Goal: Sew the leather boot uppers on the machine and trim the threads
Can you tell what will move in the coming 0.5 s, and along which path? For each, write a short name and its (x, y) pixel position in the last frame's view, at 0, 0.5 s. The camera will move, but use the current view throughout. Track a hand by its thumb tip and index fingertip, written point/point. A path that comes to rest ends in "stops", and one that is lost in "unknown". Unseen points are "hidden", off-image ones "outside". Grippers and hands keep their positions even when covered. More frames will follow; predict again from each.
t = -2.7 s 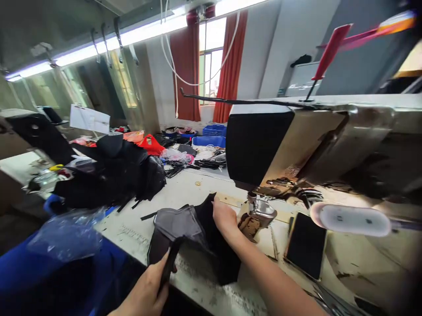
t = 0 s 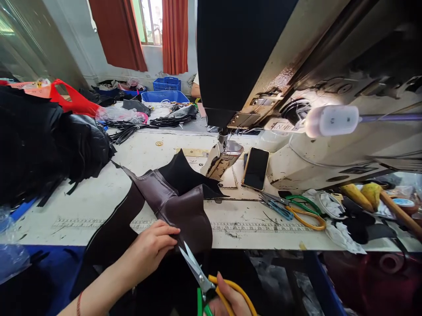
left hand: (171, 241)/(180, 245) (178, 241)/(184, 235)

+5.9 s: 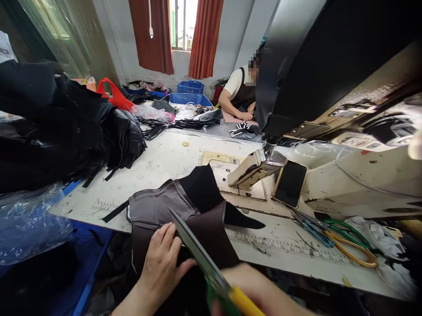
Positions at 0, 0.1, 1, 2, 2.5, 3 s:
scissors with one yellow and one green handle: (220, 284) (180, 218) (209, 242) (214, 274) (210, 273) (209, 265)
left hand: (185, 253)/(183, 241) (178, 248)/(182, 245) (181, 246)/(186, 240) (173, 251)/(184, 246) stops
right hand: outside (183, 239)/(191, 234) (210, 239)/(199, 270) (214, 264)/outside (209, 263)/outside (207, 262)/(224, 308)

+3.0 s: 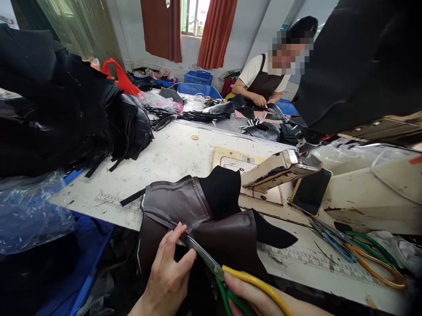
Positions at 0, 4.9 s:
dark brown leather boot upper: (196, 228) (232, 250)
scissors with one yellow and one green handle: (222, 273) (221, 309)
left hand: (181, 254)/(196, 253) (207, 249)/(215, 247)
right hand: (221, 271)/outside (214, 315)/(206, 309)

